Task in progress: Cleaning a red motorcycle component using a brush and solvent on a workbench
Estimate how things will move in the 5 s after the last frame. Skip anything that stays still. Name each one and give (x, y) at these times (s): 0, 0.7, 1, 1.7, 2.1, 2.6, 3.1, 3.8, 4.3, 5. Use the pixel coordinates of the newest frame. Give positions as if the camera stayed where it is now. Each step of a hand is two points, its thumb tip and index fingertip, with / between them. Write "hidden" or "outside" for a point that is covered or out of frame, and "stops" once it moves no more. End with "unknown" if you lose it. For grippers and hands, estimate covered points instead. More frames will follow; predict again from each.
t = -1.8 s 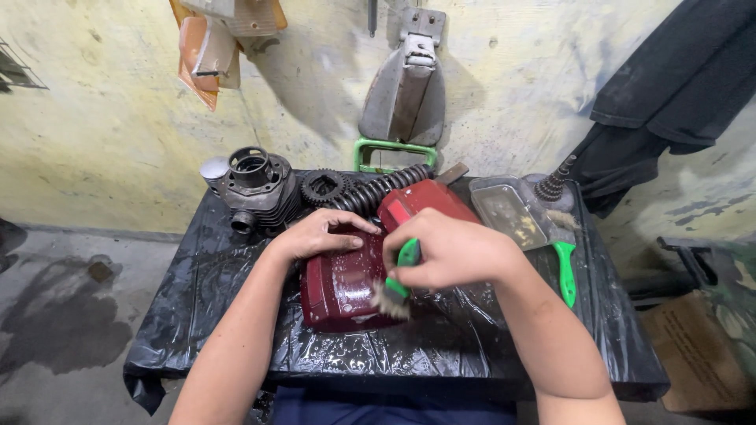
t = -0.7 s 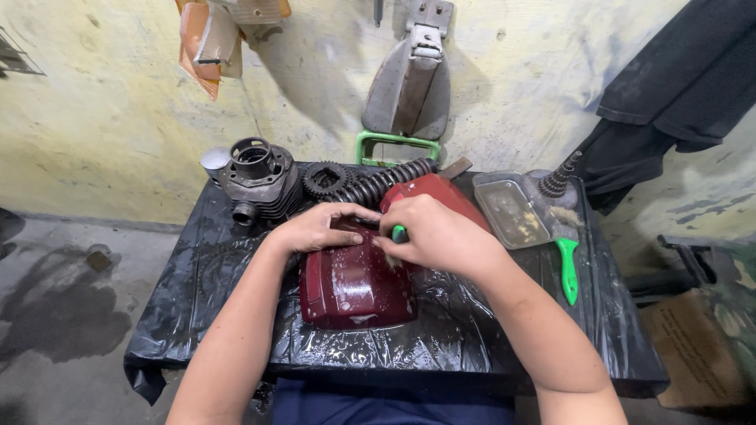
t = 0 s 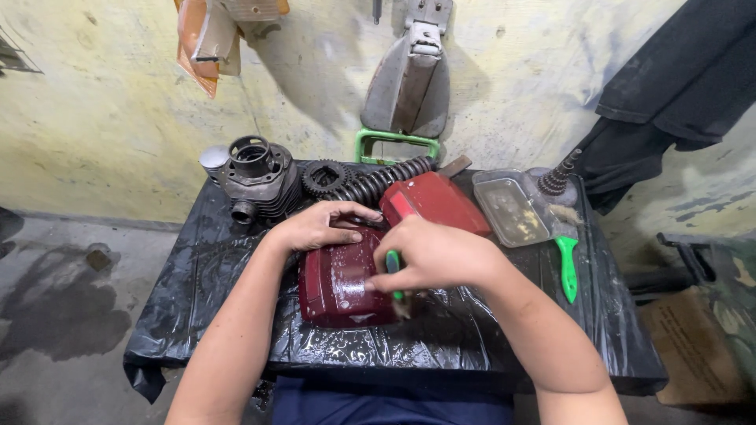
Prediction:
green-handled paintbrush: (396, 279) (371, 305) (372, 338) (395, 301) (396, 305) (397, 294) (403, 274) (363, 273) (367, 220) (328, 264)
left hand: (363, 238)/(379, 214) (362, 238)/(379, 216) (361, 239)/(380, 218) (363, 239)/(379, 216) (363, 238)/(379, 216) (364, 240)/(379, 220) (363, 240)/(379, 221) (348, 191)/(379, 220) (336, 181)/(366, 232) (329, 181)/(378, 209)
right hand: (374, 284)/(387, 283) (362, 320)/(355, 327) (369, 364)/(361, 367) (388, 320)/(393, 320) (392, 324)/(384, 328) (392, 310)/(382, 315) (393, 285)/(389, 288) (355, 283)/(349, 284) (366, 212)/(360, 215) (326, 272)/(319, 274)

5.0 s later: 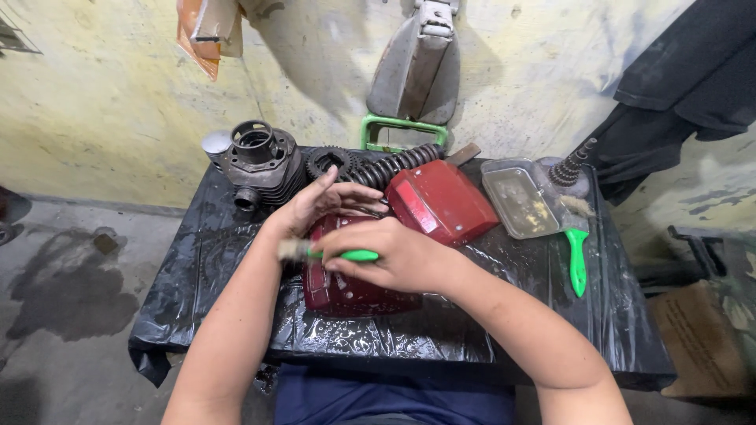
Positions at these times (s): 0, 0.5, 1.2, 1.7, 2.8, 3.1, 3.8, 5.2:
green-handled paintbrush: (330, 254) (327, 290) (362, 213) (348, 270) (323, 298) (331, 265) (359, 232) (325, 262)
left hand: (332, 168)/(382, 197) (333, 172)/(380, 191) (309, 158)/(369, 173) (345, 192)/(381, 188) (363, 236)/(385, 196) (362, 232)/(385, 195) (342, 220)/(382, 194) (343, 223)/(384, 195)
right hand: (327, 262)/(321, 264) (328, 304)/(319, 304) (358, 225)/(349, 218) (349, 288)/(334, 282) (328, 313)/(319, 305) (332, 279)/(322, 268) (360, 246)/(355, 238) (326, 271)/(317, 237)

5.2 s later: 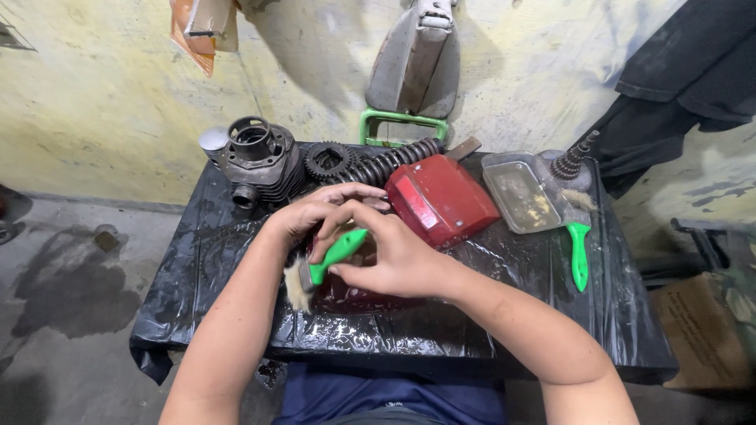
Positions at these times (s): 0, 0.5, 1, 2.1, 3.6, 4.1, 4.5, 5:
green-handled paintbrush: (325, 261) (316, 288) (333, 269) (345, 287) (367, 256) (365, 230) (375, 205) (395, 210)
left hand: (343, 221)/(384, 192) (343, 223)/(384, 194) (343, 224)/(383, 195) (346, 224)/(384, 200) (350, 207)/(382, 195) (351, 192)/(376, 193) (356, 188)/(375, 193) (367, 197)/(390, 198)
right hand: (326, 270)/(316, 235) (319, 294)/(285, 266) (329, 272)/(300, 243) (359, 305)/(347, 306) (368, 257)/(365, 238) (364, 239)/(363, 224) (376, 209)/(376, 191) (402, 208)/(395, 191)

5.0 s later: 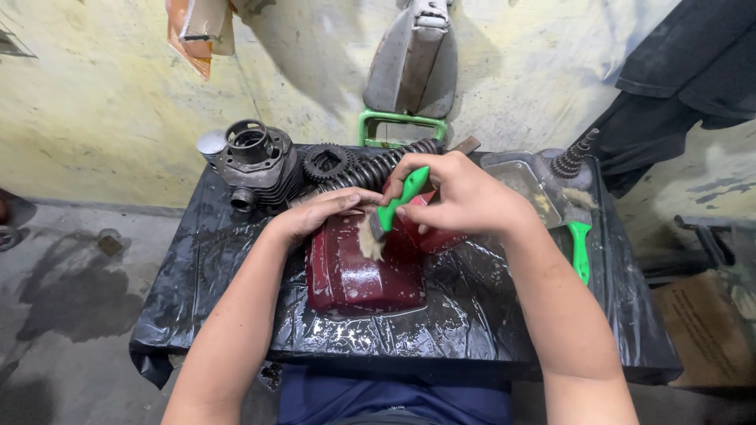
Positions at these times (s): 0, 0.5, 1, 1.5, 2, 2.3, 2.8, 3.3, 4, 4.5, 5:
dark red tail light lens: (364, 261) (363, 261) (364, 261) (364, 262) (365, 262) (365, 263) (370, 266) (373, 268) (355, 261) (331, 271) (367, 234)
green-handled paintbrush: (391, 210) (368, 210) (366, 210) (368, 215) (375, 197) (381, 196) (388, 193) (395, 183) (395, 170) (386, 206) (365, 196)
left hand: (364, 197)/(387, 199) (350, 188)/(367, 196) (359, 195)/(377, 197) (362, 197)/(379, 196) (361, 194)/(378, 195) (355, 205)/(360, 198) (349, 231)/(354, 199) (351, 248)/(318, 201) (311, 257)/(261, 196) (301, 300)/(323, 222) (348, 256)/(336, 195)
right hand: (397, 209)/(391, 192) (371, 212)/(370, 193) (372, 207)/(371, 190) (372, 216)/(372, 198) (382, 194)/(382, 176) (387, 192)/(389, 175) (393, 185)/(393, 169) (402, 174)/(402, 157) (410, 157)/(415, 142) (397, 194)/(403, 177) (376, 200)/(379, 183)

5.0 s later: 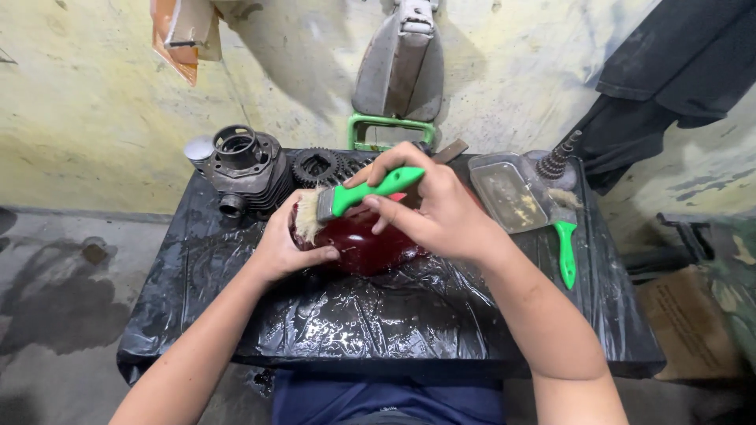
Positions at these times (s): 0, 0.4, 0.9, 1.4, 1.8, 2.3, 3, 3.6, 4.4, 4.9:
green-handled paintbrush: (356, 195) (424, 184) (367, 195) (375, 185) (375, 161) (380, 170) (396, 162) (378, 199) (418, 158) (398, 159)
left hand: (339, 256)/(326, 195) (329, 273)/(311, 193) (330, 257)/(317, 199) (330, 254)/(312, 198) (330, 258)/(316, 198) (330, 254)/(315, 198) (323, 247)/(310, 193) stops
right hand: (366, 198)/(370, 182) (425, 166)/(438, 154) (374, 195)/(380, 179) (394, 186)/(402, 150) (395, 167)/(393, 148) (395, 171)/(399, 154) (418, 161)/(423, 143) (398, 197)/(400, 179) (434, 156)/(444, 139) (411, 162)/(424, 147)

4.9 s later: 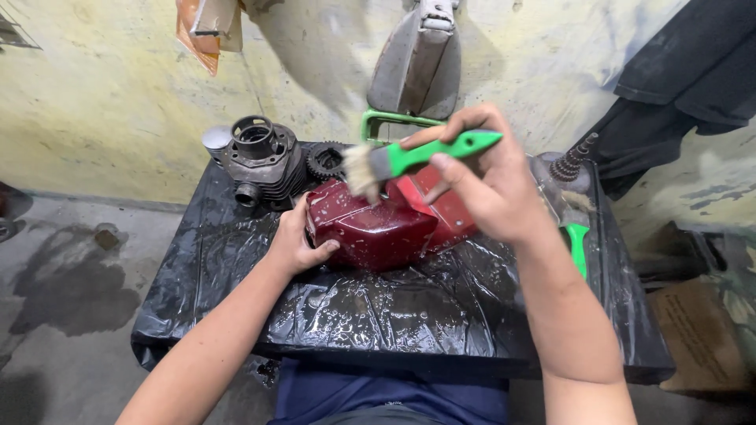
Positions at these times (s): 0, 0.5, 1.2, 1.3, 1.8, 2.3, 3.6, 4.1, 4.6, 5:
dark red tail light lens: (371, 227) (371, 228) (370, 227) (370, 227) (370, 228) (371, 229) (369, 227) (366, 235) (371, 245) (358, 254)
green-handled paintbrush: (418, 156) (408, 155) (435, 167) (444, 155) (377, 182) (379, 175) (460, 174) (416, 186) (401, 181) (365, 227)
left hand: (338, 245)/(328, 191) (338, 246)/(328, 192) (338, 244)/(328, 193) (338, 245)/(327, 192) (339, 246)/(326, 202) (339, 248)/(327, 201) (338, 244)/(327, 193) (326, 229)/(319, 174) (326, 213)/(338, 190) (307, 198)/(330, 197)
right hand: (431, 160)/(445, 145) (425, 158)/(435, 145) (443, 165)/(452, 151) (450, 155)/(456, 143) (387, 185)/(399, 173) (397, 173)/(405, 158) (476, 163)/(482, 148) (436, 184)/(446, 170) (414, 177)/(414, 162) (379, 219)/(368, 204)

